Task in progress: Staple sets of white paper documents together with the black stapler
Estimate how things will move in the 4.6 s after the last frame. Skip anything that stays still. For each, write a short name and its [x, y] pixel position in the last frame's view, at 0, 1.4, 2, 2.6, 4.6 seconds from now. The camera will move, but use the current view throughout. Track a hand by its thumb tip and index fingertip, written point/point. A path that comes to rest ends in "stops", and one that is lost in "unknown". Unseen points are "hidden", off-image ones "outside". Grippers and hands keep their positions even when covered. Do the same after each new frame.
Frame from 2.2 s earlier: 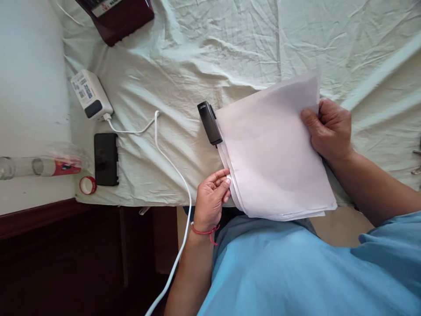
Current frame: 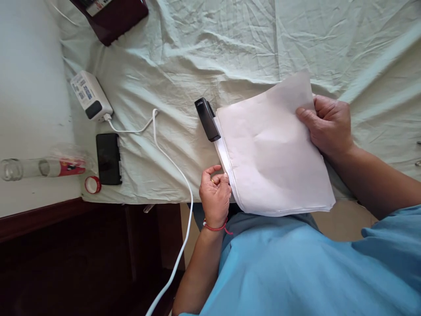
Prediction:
left hand: [231, 170]/[220, 169] [234, 172]/[219, 170] [232, 172]/[217, 173] [233, 173]/[220, 172] [239, 175]/[221, 167]
right hand: [294, 111]/[305, 123] [293, 116]/[296, 117] [292, 106]/[302, 113] [295, 106]/[301, 111] unknown

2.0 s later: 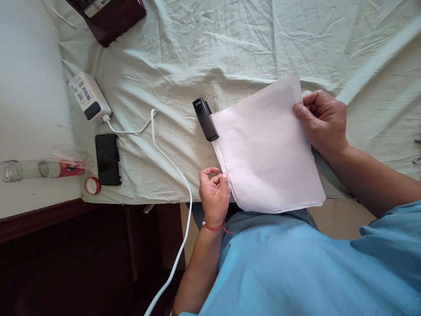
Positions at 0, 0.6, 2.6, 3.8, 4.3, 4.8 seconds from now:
stack of white paper sheets: [266, 147] [268, 147] [270, 152] [282, 166] [299, 179] [305, 190]
left hand: [230, 171]/[215, 172] [231, 173]/[218, 172] [237, 175]/[220, 166] [258, 179]/[248, 192] [256, 181]/[249, 192] [247, 188]/[243, 198]

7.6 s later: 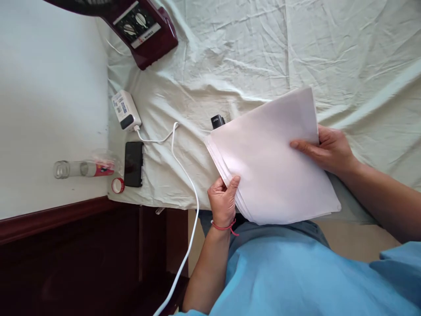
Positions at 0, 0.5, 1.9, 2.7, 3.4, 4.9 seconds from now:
stack of white paper sheets: [274, 161] [273, 159] [267, 161] [270, 162] [273, 164] [275, 177]
left hand: [238, 175]/[235, 179] [233, 178]/[233, 186] [223, 177]/[229, 172] [225, 177]/[233, 180] [233, 176]/[236, 182] [228, 162]/[214, 149]
right hand: [287, 143]/[294, 143] [289, 141]/[292, 140] [288, 138]/[298, 142] [292, 132]/[306, 140] [293, 133]/[304, 143] [285, 148]/[293, 157]

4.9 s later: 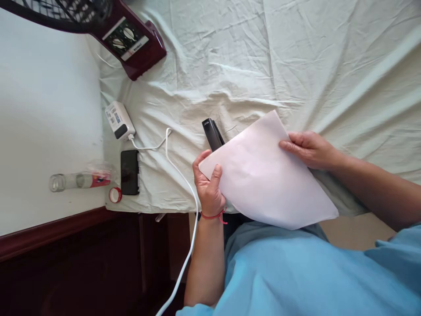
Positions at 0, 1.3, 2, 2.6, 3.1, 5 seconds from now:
stack of white paper sheets: [266, 174] [280, 178] [281, 178] [283, 176] [280, 175] [273, 163]
left hand: [219, 163]/[206, 151] [221, 175]/[204, 155] [221, 157]/[220, 166] [217, 164]/[212, 147] [220, 166]/[210, 151] unknown
right hand: [273, 145]/[283, 154] [274, 141]/[296, 146] [278, 138]/[302, 144] [284, 132]/[306, 140] [279, 137]/[301, 146] [286, 130]/[287, 132]

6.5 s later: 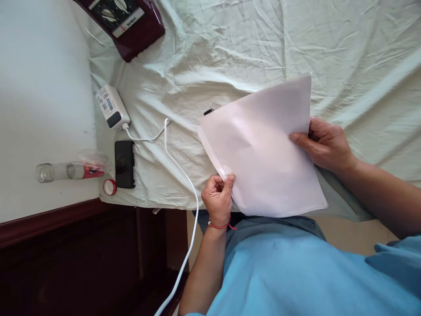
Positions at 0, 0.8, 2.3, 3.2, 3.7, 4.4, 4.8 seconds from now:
left hand: [234, 173]/[226, 187] [232, 175]/[224, 186] [227, 174]/[223, 184] [223, 174]/[223, 182] [224, 173]/[226, 179] [228, 176]/[229, 178] [229, 176]/[229, 183]

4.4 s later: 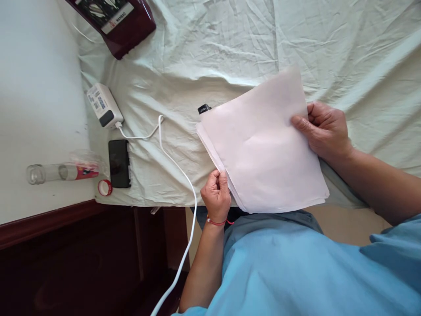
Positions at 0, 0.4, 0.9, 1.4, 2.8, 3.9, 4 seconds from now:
stack of white paper sheets: [264, 146] [263, 148] [261, 147] [262, 147] [257, 150] [255, 153] [256, 154]
left hand: [224, 172]/[225, 174] [225, 171]/[226, 179] [222, 171]/[223, 177] [221, 172]/[225, 177] [219, 172]/[222, 177] [221, 171]/[219, 178] [222, 171]/[218, 179]
right hand: [290, 119]/[301, 126] [288, 120]/[297, 122] [289, 119]/[298, 128] [286, 117]/[296, 128] [288, 116]/[298, 121] [280, 124]/[289, 124] [281, 124]/[290, 123]

